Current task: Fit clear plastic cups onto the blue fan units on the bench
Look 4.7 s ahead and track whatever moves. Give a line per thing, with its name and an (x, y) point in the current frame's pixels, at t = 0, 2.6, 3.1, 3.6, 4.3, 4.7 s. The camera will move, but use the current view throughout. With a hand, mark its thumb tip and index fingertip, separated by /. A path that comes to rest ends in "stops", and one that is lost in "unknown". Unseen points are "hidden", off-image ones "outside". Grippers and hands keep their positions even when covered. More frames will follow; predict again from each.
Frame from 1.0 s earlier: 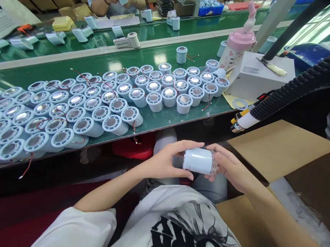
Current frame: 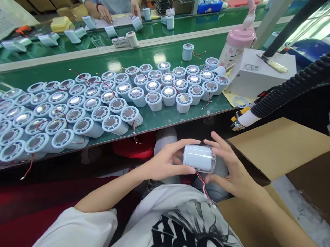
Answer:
blue fan unit: (198, 158) (181, 53) stops
clear plastic cup: (202, 159) (181, 55) stops
blue fan unit: (132, 117) (165, 136) (189, 146) (196, 145) (199, 153) (195, 155)
clear plastic cup: hidden (212, 159) (196, 151) (199, 147) (203, 154) (199, 156)
left hand: (197, 174)/(201, 143) (169, 119)/(171, 130) (197, 155)/(197, 139) (199, 161)/(200, 135) (195, 173)/(206, 139) (191, 174)/(202, 140)
right hand: (207, 176)/(209, 151) (206, 160)/(199, 148) (200, 154)/(200, 159) (205, 155)/(202, 148) (210, 161)/(206, 145) (207, 161)/(204, 148)

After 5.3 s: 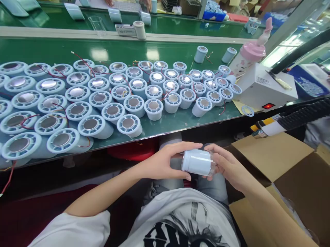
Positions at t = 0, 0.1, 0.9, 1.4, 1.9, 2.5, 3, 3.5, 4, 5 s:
blue fan unit: (197, 162) (190, 162) (172, 169) (177, 171) (184, 175) (191, 180) (197, 201) (209, 234) outside outside
clear plastic cup: (201, 163) (195, 164) (178, 167) (182, 170) (188, 174) (193, 179) (200, 199) (210, 228) (233, 243) outside
left hand: (192, 183)/(203, 146) (185, 185)/(195, 146) (168, 194)/(173, 153) (177, 192)/(179, 153) (185, 203)/(186, 155) (188, 204)/(192, 156) (196, 236)/(199, 184) outside/(208, 203) outside/(235, 225) outside
right hand: (210, 154)/(204, 155) (202, 151)/(197, 156) (183, 148)/(179, 183) (189, 181)/(183, 165) (198, 182)/(189, 183) (200, 190)/(190, 168) (214, 200)/(197, 179) outside/(213, 216) outside/(229, 218) outside

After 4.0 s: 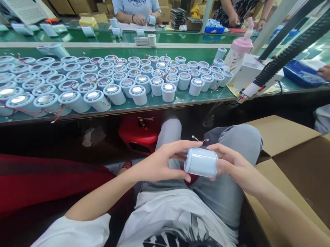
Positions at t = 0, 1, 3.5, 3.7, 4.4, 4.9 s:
blue fan unit: (201, 163) (201, 185) (181, 33) stops
clear plastic cup: (203, 163) (203, 184) (185, 37) stops
blue fan unit: (169, 92) (169, 92) (162, 89) (176, 108) (203, 132) (204, 129)
clear plastic cup: hidden hidden hidden (227, 126) (208, 131) (208, 127)
left hand: (193, 185)/(204, 145) (199, 205)/(195, 167) (175, 91)/(162, 87) (176, 90)/(181, 101) (205, 144)/(212, 122) (208, 132)/(206, 118)
right hand: (214, 160)/(205, 153) (214, 163)/(195, 182) unknown

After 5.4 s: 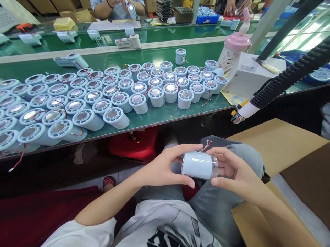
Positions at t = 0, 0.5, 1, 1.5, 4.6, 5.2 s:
blue fan unit: (197, 165) (198, 167) (202, 168) (201, 163) (186, 52) (186, 52)
clear plastic cup: (203, 166) (204, 168) (208, 169) (205, 163) (186, 54) (186, 54)
blue fan unit: (139, 104) (139, 104) (139, 104) (139, 104) (141, 113) (178, 163)
left hand: (195, 191)/(202, 147) (195, 195)/(205, 151) (197, 195)/(208, 150) (202, 180)/(202, 148) (148, 113)/(142, 108) (192, 151)/(190, 162)
right hand: (209, 181)/(206, 155) (212, 170)/(206, 158) (217, 155)/(205, 173) (211, 178)/(208, 145) unknown

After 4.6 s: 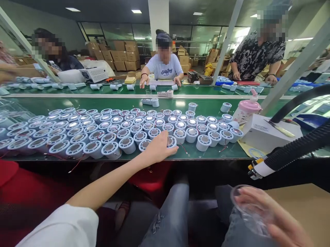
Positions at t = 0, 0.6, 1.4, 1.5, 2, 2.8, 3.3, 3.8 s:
blue fan unit: (170, 145) (204, 200) (226, 199) (227, 200) (225, 197) (228, 202) (231, 206) (230, 203)
clear plastic cup: hidden (235, 198) (230, 202) (231, 202) (230, 199) (232, 203) (236, 209) (236, 206)
left hand: (177, 147)/(172, 142) (213, 193)/(210, 207) (223, 230)/(233, 195) (225, 224)/(232, 194) (222, 222)/(226, 185) (220, 233)/(231, 192) (218, 238)/(237, 196) (224, 232)/(234, 197)

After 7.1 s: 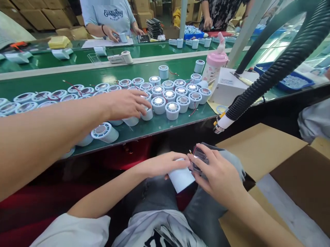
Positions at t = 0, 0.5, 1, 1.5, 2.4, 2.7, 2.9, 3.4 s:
blue fan unit: (180, 177) (183, 170) (194, 170) (190, 167) (192, 169) stops
clear plastic cup: (200, 162) (199, 170) (198, 171) (196, 168) (198, 170) stops
left hand: (192, 160)/(194, 171) (193, 175)/(194, 167) (197, 189)/(201, 158) (192, 191)/(196, 150) (190, 191)/(198, 154) (189, 192)/(200, 156) (188, 193)/(201, 157) (193, 189)/(198, 156)
right hand: (197, 168)/(189, 158) (199, 174)/(201, 181) (204, 167)/(207, 172) (201, 182)/(199, 162) (205, 163)/(201, 161) (205, 158)/(201, 168) (205, 157)/(202, 174) (215, 167)/(198, 161)

